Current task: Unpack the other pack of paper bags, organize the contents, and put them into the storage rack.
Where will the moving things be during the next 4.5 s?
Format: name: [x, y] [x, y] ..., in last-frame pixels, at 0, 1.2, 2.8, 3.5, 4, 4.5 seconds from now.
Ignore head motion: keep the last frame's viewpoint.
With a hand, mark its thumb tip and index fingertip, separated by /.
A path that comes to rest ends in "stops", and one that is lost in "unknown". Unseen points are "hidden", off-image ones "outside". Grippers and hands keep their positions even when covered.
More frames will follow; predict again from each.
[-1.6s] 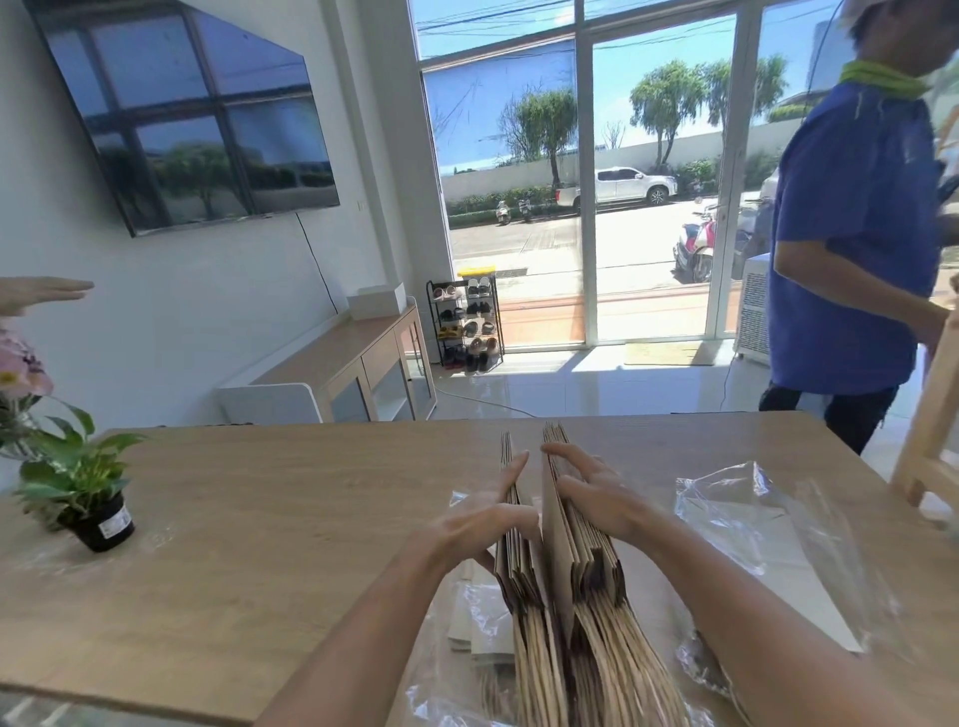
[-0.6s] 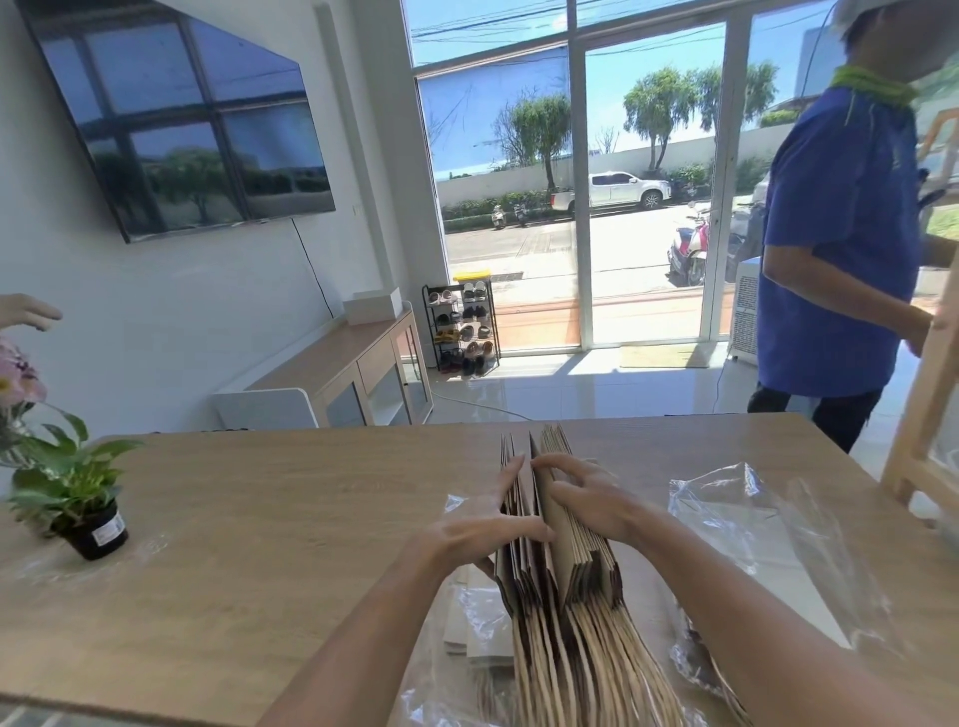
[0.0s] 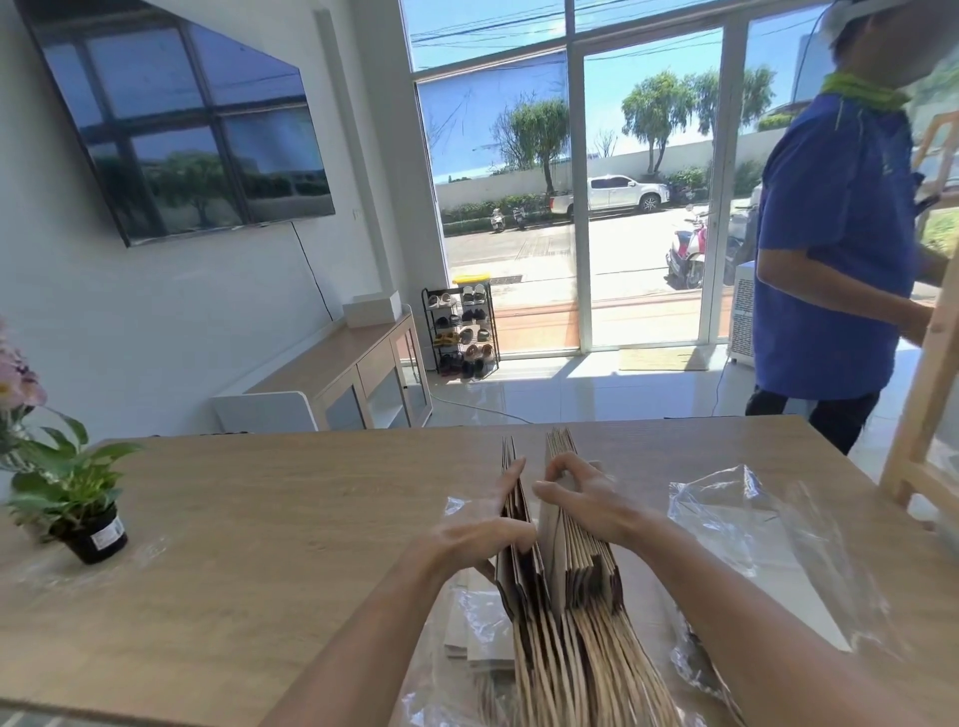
stack of brown paper bags: [566, 588] [563, 580] [570, 571] [582, 570] [590, 568] [541, 475]
left hand: [525, 547]/[530, 454] [523, 547]/[523, 452] [519, 518]/[533, 457] [535, 528]/[616, 474] [556, 526]/[578, 485] [484, 464]/[485, 442]
right hand: [533, 484]/[541, 483] [514, 503]/[537, 486] [532, 495]/[556, 446] [550, 508]/[564, 540] unknown

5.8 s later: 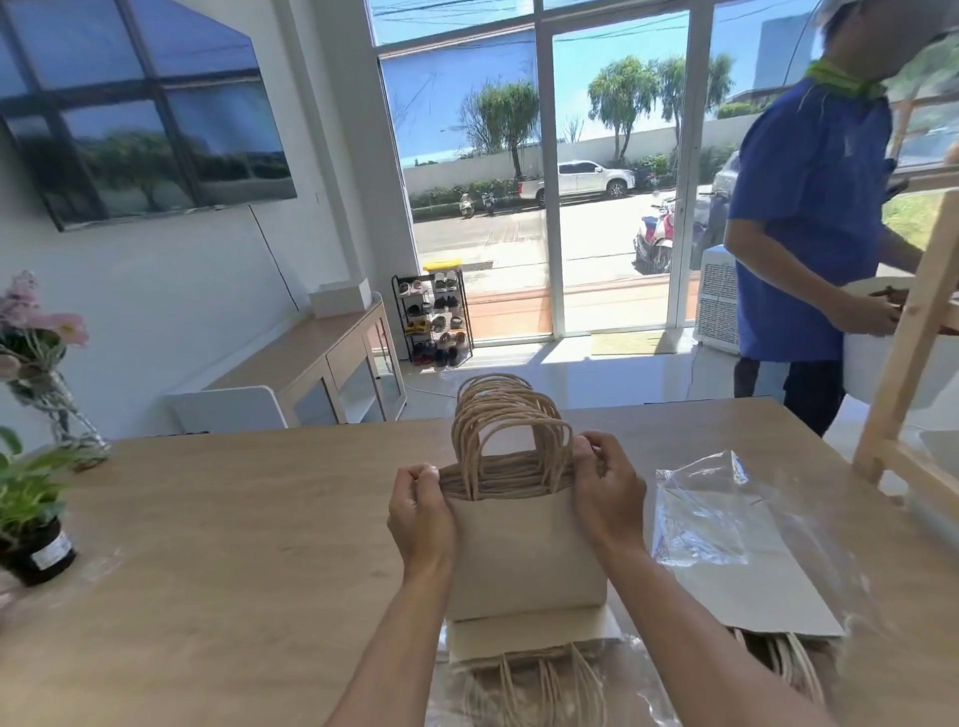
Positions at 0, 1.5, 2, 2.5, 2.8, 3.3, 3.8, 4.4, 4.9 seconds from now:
stack of brown paper bags: [517, 532] [622, 437] outside hidden outside outside outside outside outside
left hand: [424, 471]/[438, 478] [530, 368]/[549, 417] outside unknown
right hand: [582, 441]/[572, 444] [667, 417]/[713, 422] outside unknown

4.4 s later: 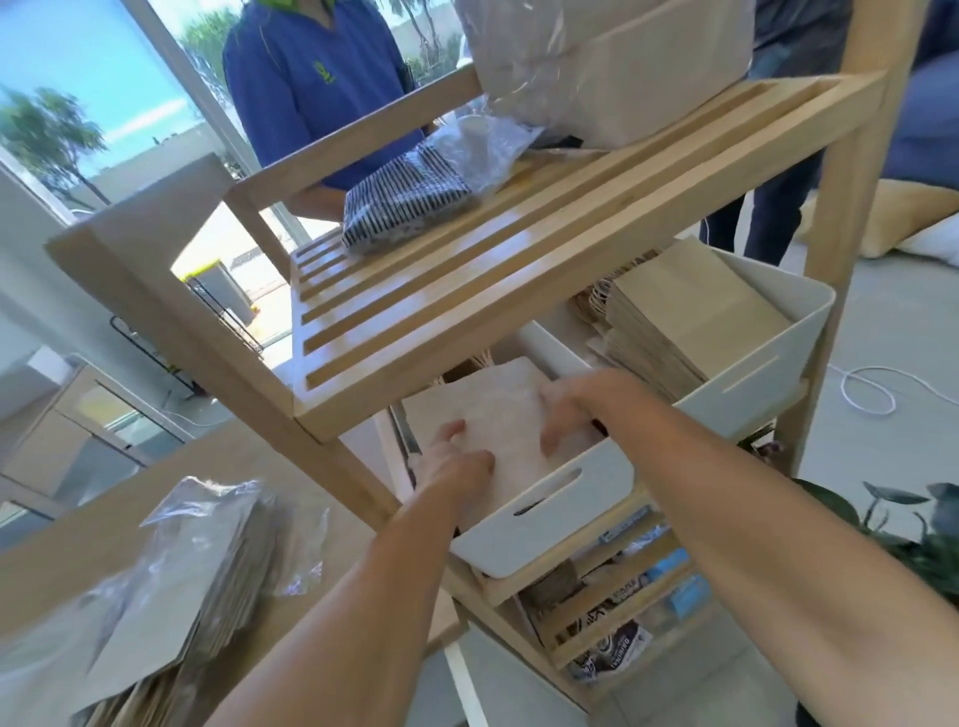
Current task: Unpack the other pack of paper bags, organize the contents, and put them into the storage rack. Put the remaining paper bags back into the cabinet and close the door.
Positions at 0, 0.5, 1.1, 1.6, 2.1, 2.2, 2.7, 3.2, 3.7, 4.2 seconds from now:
plastic pack of narrow paper bags: [180, 600] [180, 600] [180, 600] [180, 600] [180, 600] [180, 600] [171, 587] [152, 591] outside outside
left hand: [486, 453]/[461, 417] [524, 488]/[480, 434] [505, 462]/[490, 429] [254, 642]/[275, 644] outside/[22, 620] outside/[11, 608] [147, 603]/[153, 584] [132, 612]/[132, 576] outside/[65, 722] outside
right hand: [537, 462]/[548, 420] [554, 468]/[534, 403] [561, 414]/[555, 416] [399, 604]/[413, 619] [107, 627]/[203, 563] [100, 619]/[201, 545] [176, 585]/[213, 529] [153, 598]/[183, 540] outside/[112, 718] outside

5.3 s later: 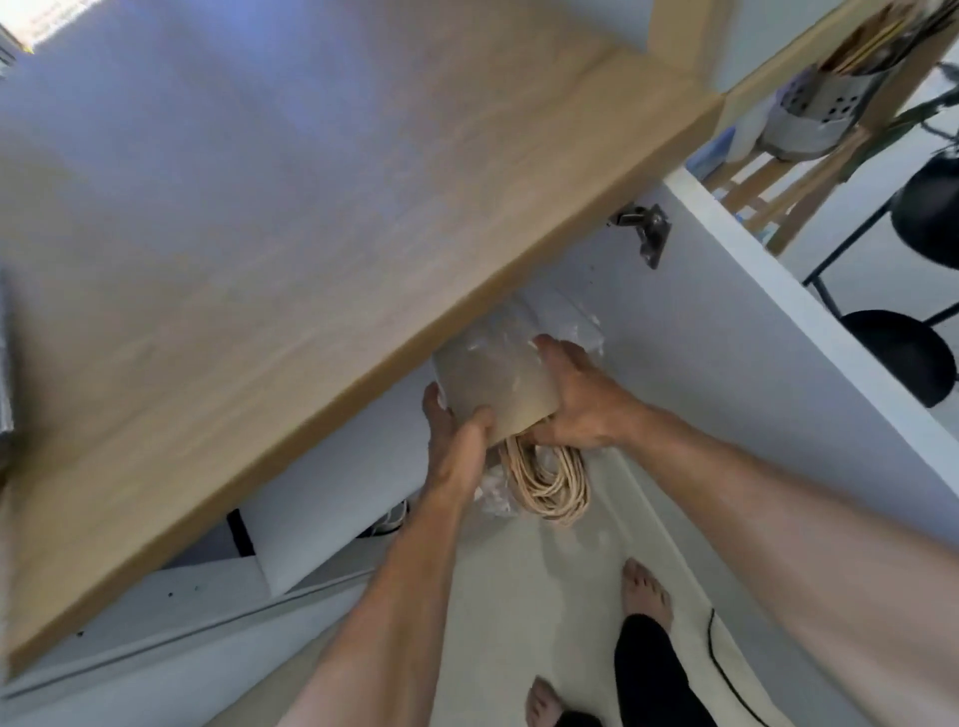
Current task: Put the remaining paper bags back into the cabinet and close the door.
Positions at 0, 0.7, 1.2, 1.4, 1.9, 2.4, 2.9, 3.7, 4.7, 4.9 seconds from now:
plastic pack of narrow paper bags: [506, 382] [509, 339] [498, 359] stops
plastic pack of wide paper bags: [6, 375] [6, 375] [6, 375] [6, 375] [6, 375] [6, 375] outside outside [551, 725] [450, 684]
left hand: [492, 415]/[440, 378] [521, 373]/[469, 319] [471, 388]/[463, 371] [451, 412]/[463, 411] unknown
right hand: [527, 439]/[532, 334] [537, 359]/[533, 285] [557, 382]/[592, 305] [574, 396]/[631, 303] [143, 453]/[331, 256] outside outside outside outside outside

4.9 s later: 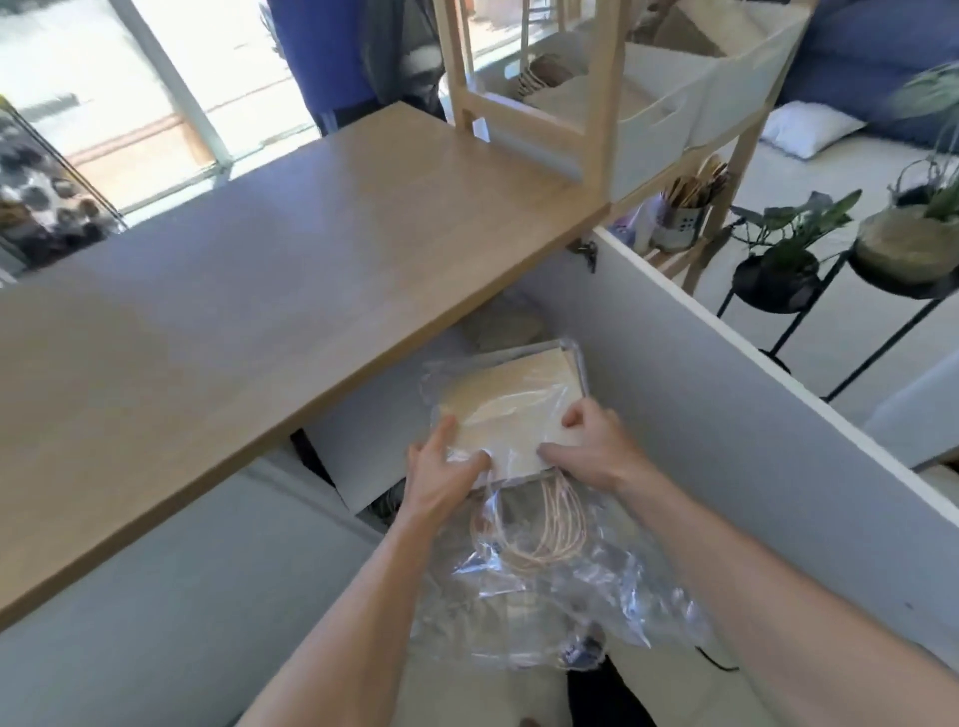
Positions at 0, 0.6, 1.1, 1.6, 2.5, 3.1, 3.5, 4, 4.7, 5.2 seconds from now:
plastic pack of wide paper bags: [512, 435] [426, 441] [424, 424] [428, 420] [408, 406] stops
white cabinet door: [749, 450] [749, 450] [749, 450] [749, 450] [749, 450] [749, 450] outside outside [641, 501] [493, 448]
left hand: [485, 456]/[455, 413] [426, 479]/[388, 442] [433, 450]/[401, 431] [425, 436]/[392, 412] [465, 363]/[445, 329] [815, 358]/[801, 306] [895, 444]/[866, 411] [828, 475]/[768, 400] [480, 439]/[441, 401] [250, 432]/[208, 424]
right hand: [540, 451]/[562, 425] [460, 449]/[449, 409] [475, 444]/[460, 424] [446, 404]/[435, 397] [551, 344]/[538, 314] [933, 456]/[907, 411] outside [933, 583]/[851, 511] [678, 681]/[611, 616] [461, 561]/[418, 508]

